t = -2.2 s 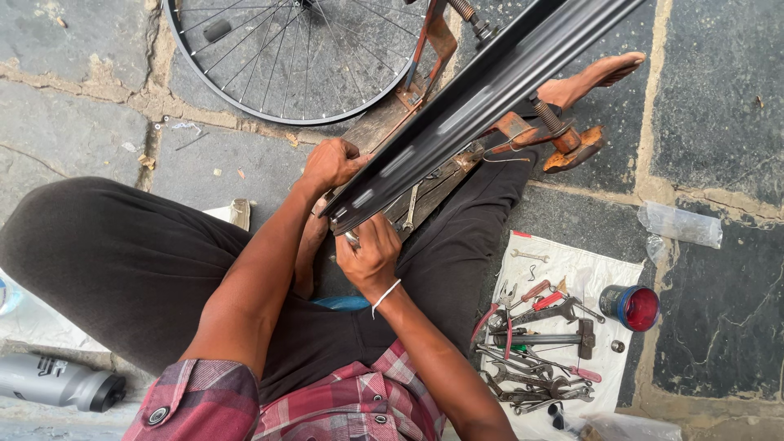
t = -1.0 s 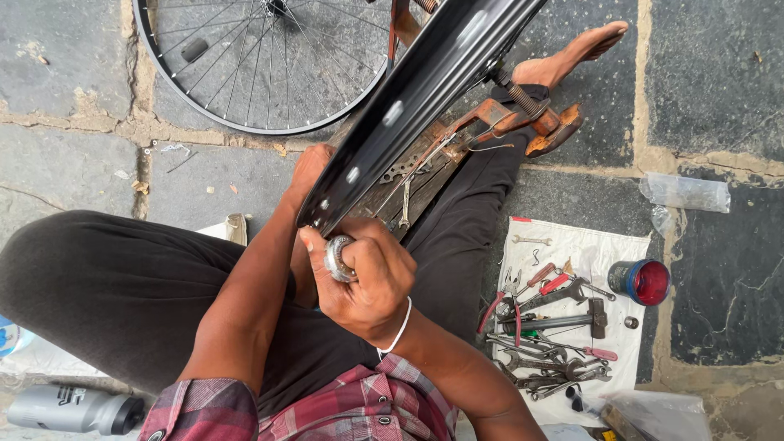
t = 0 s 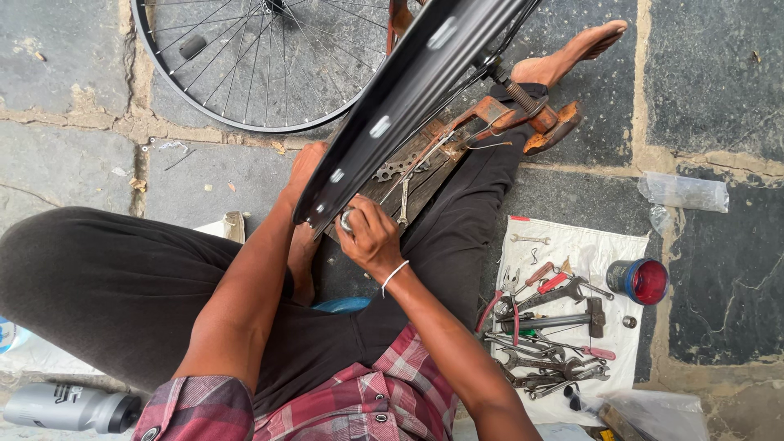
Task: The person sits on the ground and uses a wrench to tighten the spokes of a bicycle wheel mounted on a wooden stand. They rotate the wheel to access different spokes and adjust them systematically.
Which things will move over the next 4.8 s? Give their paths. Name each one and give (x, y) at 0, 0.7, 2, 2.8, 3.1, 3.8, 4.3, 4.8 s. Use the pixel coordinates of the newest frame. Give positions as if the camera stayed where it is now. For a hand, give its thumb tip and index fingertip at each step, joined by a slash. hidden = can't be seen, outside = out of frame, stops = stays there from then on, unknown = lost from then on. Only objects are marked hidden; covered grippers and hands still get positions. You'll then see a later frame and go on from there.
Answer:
black spoked bicycle wheel: (414, 100) (412, 65) (509, 35) (492, 34) (515, 14) (528, 48) (546, 22) (549, 37)
round silver spoke wrench: (348, 222) (370, 232) hidden hidden hidden hidden hidden (471, 177)
left hand: (337, 152)/(329, 162) (349, 133)/(338, 127) (396, 248)/(374, 145) (396, 232)/(377, 167) (405, 242)/(384, 156) (412, 233)/(401, 130) (412, 234)/(408, 140) (418, 243)/(421, 141)
right hand: (340, 212)/(352, 221) (357, 242)/(362, 235) (387, 157)/(418, 118) (400, 188)/(382, 125) (401, 172)/(438, 132) (450, 144)/(479, 100) (405, 198)/(406, 89) (429, 153)/(431, 109)

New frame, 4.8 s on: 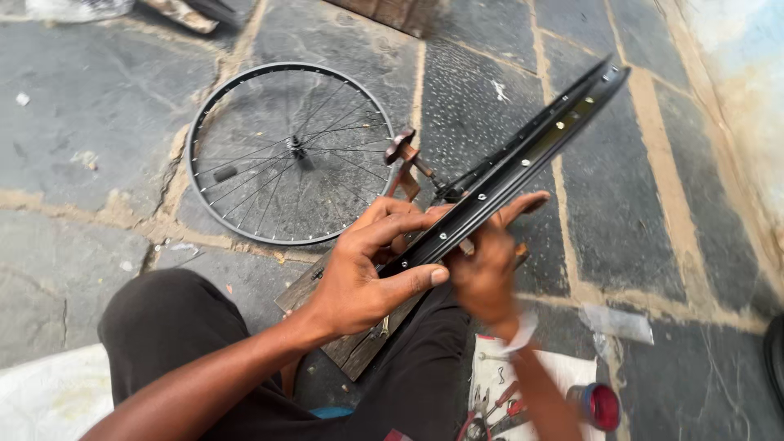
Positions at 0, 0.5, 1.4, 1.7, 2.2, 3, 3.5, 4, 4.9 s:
black spoked bicycle wheel: (502, 174) (513, 171) (521, 179) (527, 175) (520, 177) (528, 181) (511, 188) (408, 221) (378, 239)
round silver spoke wrench: (467, 246) hidden hidden hidden hidden hidden (464, 213) (431, 291) hidden
left hand: (440, 279)/(440, 221) (445, 281)/(452, 218) (453, 281)/(431, 244) (456, 281)/(431, 245) (453, 280)/(445, 228) (456, 291)/(450, 237) (456, 243)/(447, 194) (298, 224)/(323, 237) (306, 297)/(307, 287)
right hand: (442, 232)/(442, 208) (428, 271)/(463, 237) (436, 228)/(461, 209) (447, 230)/(462, 214) (455, 267)/(448, 218) (449, 243)/(453, 226) (469, 220)/(466, 203) (432, 293)/(426, 293) (372, 273)/(389, 303)

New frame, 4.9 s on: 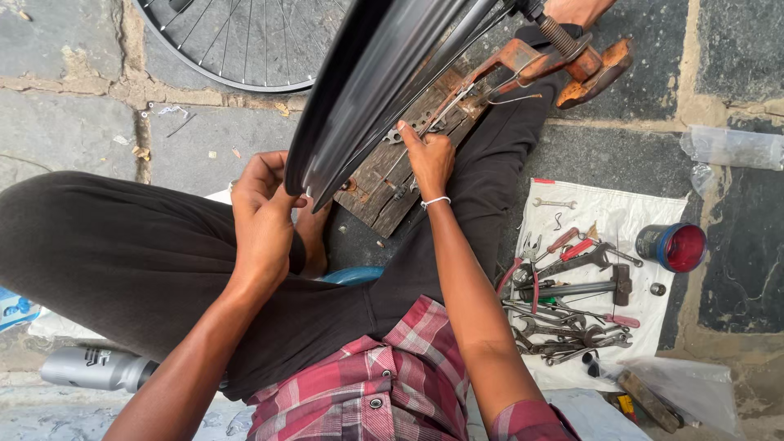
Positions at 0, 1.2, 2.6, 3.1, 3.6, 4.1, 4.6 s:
black spoked bicycle wheel: (392, 80) (479, 19) outside outside outside outside outside
round silver spoke wrench: hidden (341, 197) (428, 126) hidden hidden hidden hidden
left hand: (301, 171)/(300, 157) (375, 102)/(345, 123) outside (439, 165)/(416, 56) (425, 180)/(395, 21) (413, 166)/(388, 91) (412, 175)/(376, 84)
right hand: (400, 122)/(424, 159) (310, 188)/(337, 189) (414, 161)/(451, 125) (456, 113)/outside (423, 81)/(484, 40) (433, 127)/(425, 11) (380, 95)/(467, 41)

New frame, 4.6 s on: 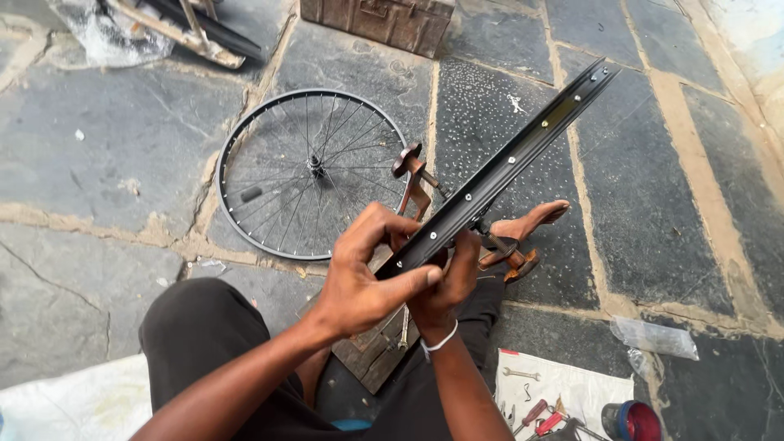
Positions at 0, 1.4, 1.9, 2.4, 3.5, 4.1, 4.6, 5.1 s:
black spoked bicycle wheel: (496, 174) (496, 177) (498, 177) (498, 177) (498, 181) (509, 179) (491, 188) (438, 207)
left hand: (433, 274)/(417, 234) (426, 275)/(427, 231) (433, 288)/(439, 238) (432, 281)/(428, 230) (431, 284)/(426, 241) (441, 282)/(431, 229) (459, 250)/(450, 191) (283, 261)/(303, 267)
right hand: (411, 244)/(451, 224) (426, 245)/(441, 220) (428, 271)/(444, 250) (425, 241)/(432, 212) (434, 268)/(426, 225) (433, 265)/(462, 228) (473, 232)/(475, 213) (450, 324)/(447, 323)

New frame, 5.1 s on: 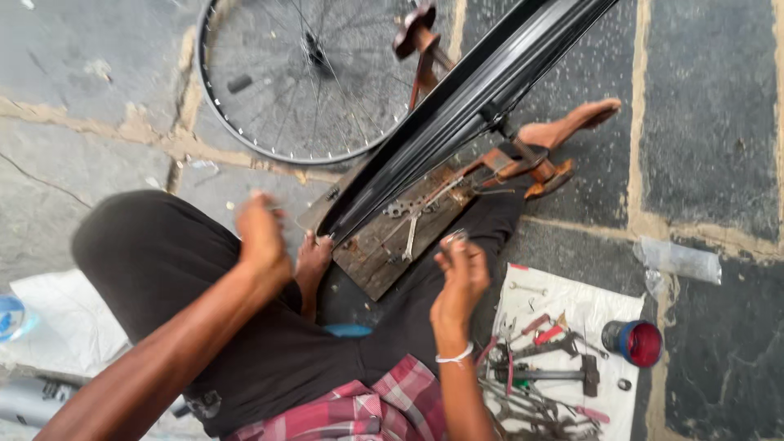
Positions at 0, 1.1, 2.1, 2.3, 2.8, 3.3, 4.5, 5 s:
black spoked bicycle wheel: (459, 104) (485, 131) (470, 137) (465, 135) (473, 137) (475, 123) (509, 56) (508, 66)
round silver spoke wrench: (457, 238) (420, 253) (345, 255) (346, 256) (347, 254) (419, 218) hidden hidden
left hand: (269, 168)/(294, 175) (381, 188)/(350, 202) (378, 185)/(352, 199) (377, 185)/(351, 201) (379, 185)/(349, 203) (376, 130)/(366, 143) (415, 196)/(408, 115) (415, 205)/(419, 133)
right hand: (461, 243)/(458, 241) (422, 257)/(419, 257) (327, 251)/(346, 252) (325, 238)/(345, 251) (338, 235)/(344, 229) (399, 231)/(413, 219) (410, 152)/(453, 123) (424, 177)/(420, 119)

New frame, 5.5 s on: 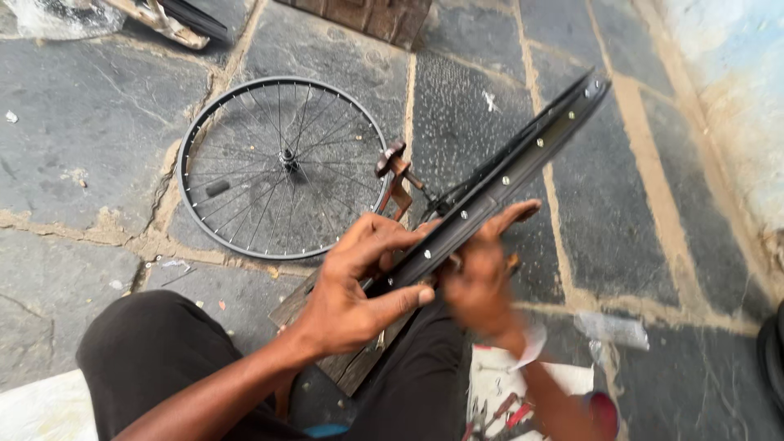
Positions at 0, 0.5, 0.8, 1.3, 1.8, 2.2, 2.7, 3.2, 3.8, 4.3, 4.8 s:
black spoked bicycle wheel: (488, 186) (492, 186) (501, 188) (502, 194) (509, 198) (505, 194) (507, 191) (472, 209) (465, 223) (457, 228) (457, 228)
round silver spoke wrench: hidden (456, 257) (471, 251) hidden hidden hidden hidden (546, 224) (547, 220) (480, 302) (442, 321)
left hand: (428, 299)/(425, 234) (425, 295)/(424, 229) (441, 295)/(437, 213) (437, 285)/(429, 243) (441, 294)/(446, 237) (442, 290)/(431, 248) (440, 286)/(437, 242) (361, 329)/(353, 302) (361, 328)/(356, 303) (336, 293)/(345, 285) (400, 378)/(399, 373)
right hand: (433, 245)/(427, 226) (442, 257)/(443, 240) (458, 263)/(470, 250) (441, 266)/(435, 232) (422, 288)/(450, 264) (445, 262)/(452, 239) (450, 260)/(441, 252) (543, 225)/(538, 233) (545, 218)/(540, 229) (487, 301)/(473, 302) (434, 314)/(437, 324)

